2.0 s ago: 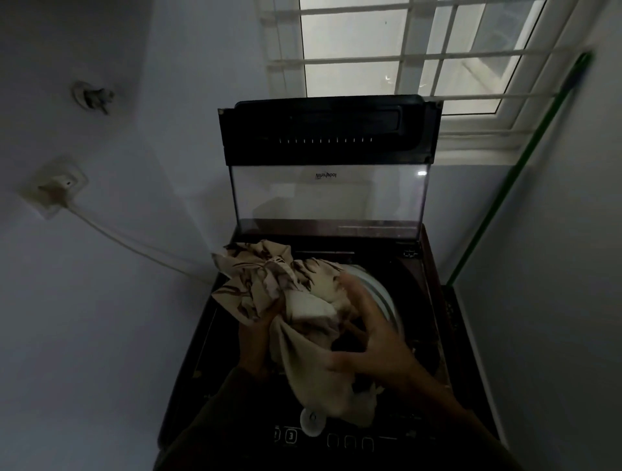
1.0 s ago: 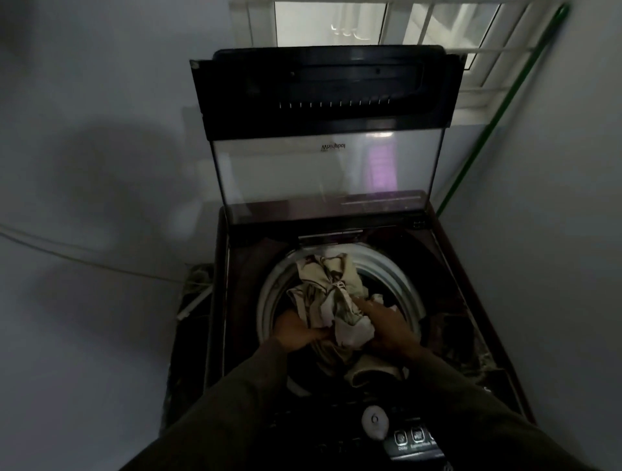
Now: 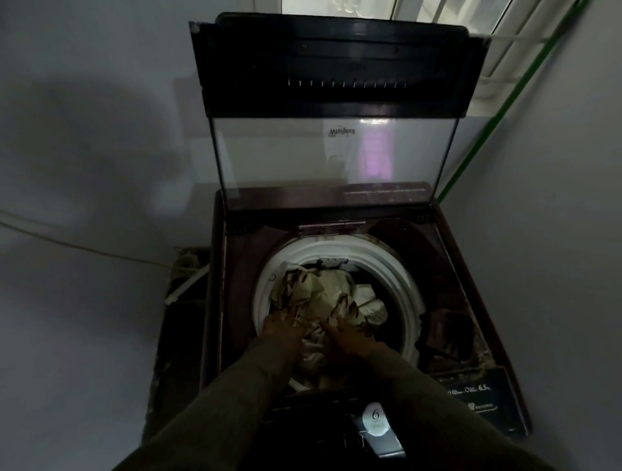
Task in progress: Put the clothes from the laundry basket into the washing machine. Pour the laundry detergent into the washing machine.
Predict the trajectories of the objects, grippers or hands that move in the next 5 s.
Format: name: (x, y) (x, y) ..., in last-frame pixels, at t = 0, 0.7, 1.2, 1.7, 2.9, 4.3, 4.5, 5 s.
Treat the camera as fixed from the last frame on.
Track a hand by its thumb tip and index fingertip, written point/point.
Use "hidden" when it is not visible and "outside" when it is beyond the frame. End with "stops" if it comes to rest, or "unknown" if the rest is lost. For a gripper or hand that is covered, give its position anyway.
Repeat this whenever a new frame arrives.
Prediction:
beige patterned cloth bundle: (319, 309) (316, 311) (333, 324) stops
left hand: (310, 349)/(307, 311) (311, 342)/(298, 316) (256, 422)/(219, 401) outside outside outside outside outside
right hand: (321, 353)/(322, 318) (322, 347)/(329, 295) (258, 409)/(247, 345) outside outside outside outside outside

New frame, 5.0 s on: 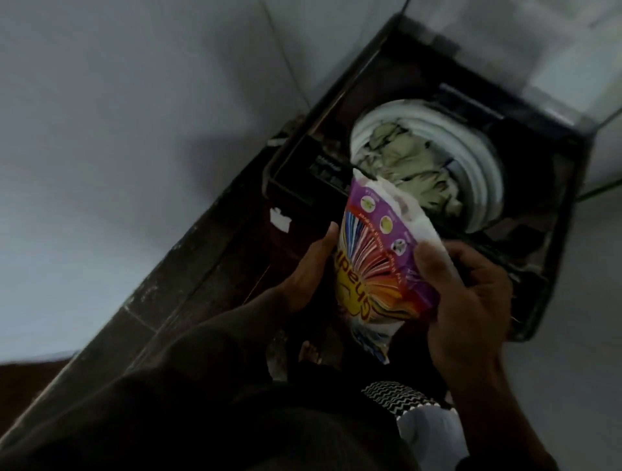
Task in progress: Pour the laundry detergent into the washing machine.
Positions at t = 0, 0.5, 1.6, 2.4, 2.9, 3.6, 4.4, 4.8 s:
colorful detergent packet: (384, 262) (520, 320) (557, 289) (550, 286) (543, 289) (589, 270) (540, 284) (536, 290)
left hand: (346, 221)/(368, 235) (487, 264)/(501, 295) (522, 244)/(552, 313) (516, 253)/(560, 319) (505, 251)/(518, 311) (544, 228)/(554, 271) (501, 256)/(536, 315) (492, 257)/(517, 316)
right hand: (420, 245)/(413, 261) outside outside outside/(607, 267) outside/(604, 269) outside outside/(604, 256) outside/(598, 255)

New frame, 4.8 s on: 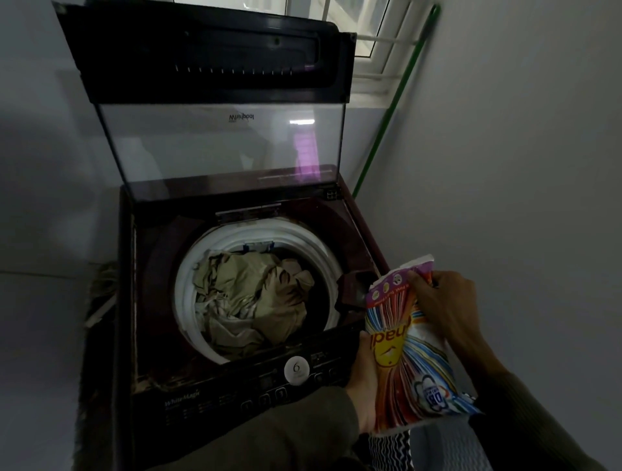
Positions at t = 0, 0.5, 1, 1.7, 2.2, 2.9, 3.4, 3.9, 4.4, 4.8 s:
colorful detergent packet: (408, 348) (412, 348) (421, 306) (395, 342) outside outside outside outside outside outside
left hand: (365, 331)/(412, 361) (373, 317)/(397, 337) (364, 290)/(362, 307) (296, 328)/(278, 300) outside outside outside outside outside outside
right hand: (409, 268)/(413, 292) (440, 283)/(439, 312) (472, 288)/(453, 293) (393, 269)/(375, 271) (269, 405)/(276, 432) outside outside outside outside outside

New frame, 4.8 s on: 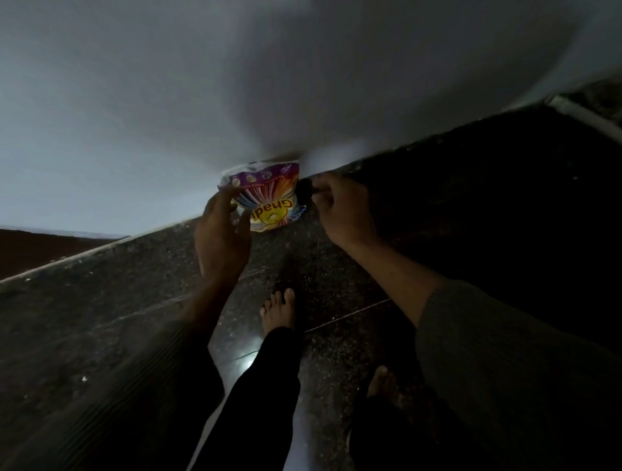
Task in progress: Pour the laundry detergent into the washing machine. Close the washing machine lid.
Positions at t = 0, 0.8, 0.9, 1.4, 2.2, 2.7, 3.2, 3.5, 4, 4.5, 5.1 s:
colorful detergent packet: (264, 196) (309, 215) stops

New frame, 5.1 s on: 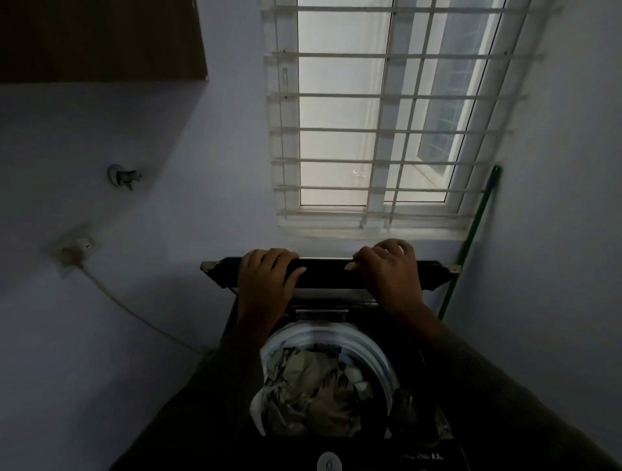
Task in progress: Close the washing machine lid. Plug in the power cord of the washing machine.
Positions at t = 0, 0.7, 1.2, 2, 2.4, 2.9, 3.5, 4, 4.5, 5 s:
washing machine glass lid: (328, 277) (327, 332) (326, 354) (329, 365) (346, 364) stops
left hand: (300, 263)/(292, 257) (314, 366)/(298, 339) (314, 440)/(299, 372) (303, 414)/(295, 390) (299, 417)/(294, 394) (300, 412)/(295, 386) (269, 379)/(254, 364) (166, 339)/(156, 325) (84, 256)/(72, 240) (66, 257)/(52, 236)
right hand: (350, 264)/(363, 263) (349, 362)/(355, 339) (326, 405)/(343, 384) (327, 416)/(343, 391) (328, 411)/(348, 397) (333, 414)/(346, 383) (288, 394)/(299, 357) (201, 349)/(214, 315) (129, 290)/(151, 268) (69, 261)/(107, 237)

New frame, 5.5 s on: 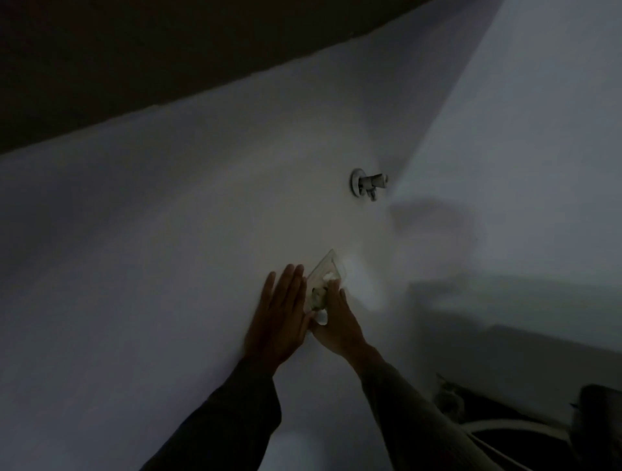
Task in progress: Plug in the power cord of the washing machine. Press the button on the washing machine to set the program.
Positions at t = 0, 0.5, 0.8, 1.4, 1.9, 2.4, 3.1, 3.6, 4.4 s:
left hand: (310, 315)/(300, 278) (317, 317)/(300, 278) (348, 346)/(332, 307) outside outside unknown
right hand: (303, 315)/(331, 278) (316, 336)/(340, 294) (385, 385)/(408, 336) outside outside unknown

